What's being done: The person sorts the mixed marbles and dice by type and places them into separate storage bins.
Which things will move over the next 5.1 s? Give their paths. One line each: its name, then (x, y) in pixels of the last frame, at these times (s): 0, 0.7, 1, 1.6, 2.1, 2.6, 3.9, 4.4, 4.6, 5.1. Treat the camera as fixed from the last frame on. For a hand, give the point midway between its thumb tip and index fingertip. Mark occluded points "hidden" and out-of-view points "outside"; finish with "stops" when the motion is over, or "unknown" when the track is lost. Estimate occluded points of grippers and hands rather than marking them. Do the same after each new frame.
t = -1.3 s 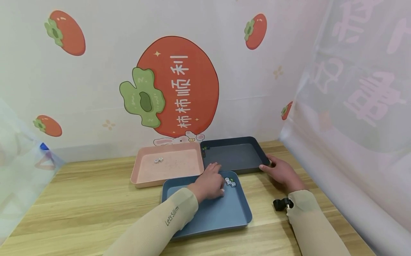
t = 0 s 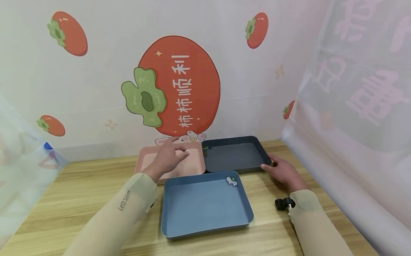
small white die: (187, 151) (161, 152) (161, 175) stops
left hand: (188, 155) (163, 155) (160, 152) (159, 153) (169, 153) (210, 159) (231, 189) (231, 193) (230, 193) (232, 190)

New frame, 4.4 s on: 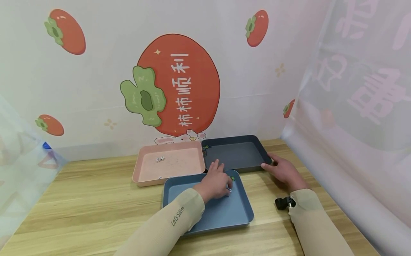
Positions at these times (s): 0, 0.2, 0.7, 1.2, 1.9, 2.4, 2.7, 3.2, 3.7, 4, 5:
small white die: (229, 191) (229, 190) (231, 187) (219, 168) (171, 149) (164, 153) (161, 174) stops
left hand: (231, 192) (230, 193) (232, 189) (219, 169) (169, 151) (163, 155) (162, 155) (167, 156) (194, 158) (214, 168) (230, 185)

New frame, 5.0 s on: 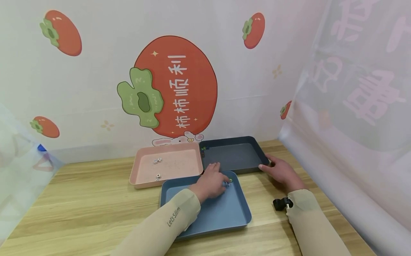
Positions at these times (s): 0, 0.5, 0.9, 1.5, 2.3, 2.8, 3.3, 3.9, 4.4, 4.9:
small white die: (227, 183) (226, 185) (226, 188) (224, 190) (218, 174) (195, 159) (170, 154) (162, 160) (156, 165) (156, 165)
left hand: (227, 186) (225, 185) (225, 187) (225, 191) (220, 177) (195, 162) (170, 156) (161, 155) (160, 153) (179, 152)

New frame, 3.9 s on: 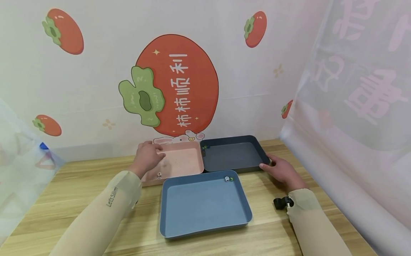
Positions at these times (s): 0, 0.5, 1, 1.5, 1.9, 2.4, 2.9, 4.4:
small white die: (164, 159) (157, 164) stops
small white die: (227, 178) (227, 178) (227, 178) (227, 178) (227, 178) (224, 183) hidden (206, 165)
left hand: (162, 154) (161, 152) (180, 151) (217, 164) (228, 183) (224, 183) (219, 188) (207, 167)

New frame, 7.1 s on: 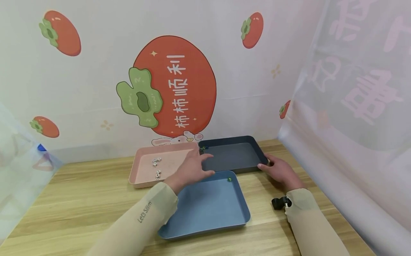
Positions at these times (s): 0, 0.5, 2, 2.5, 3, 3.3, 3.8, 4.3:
green glass marble: (229, 180) (229, 180) (233, 190) (234, 187) (225, 163) (212, 151) (207, 150) (204, 163)
left hand: (213, 166) (229, 177) (234, 190) (234, 189) (225, 166) (213, 153) (207, 152) (198, 150)

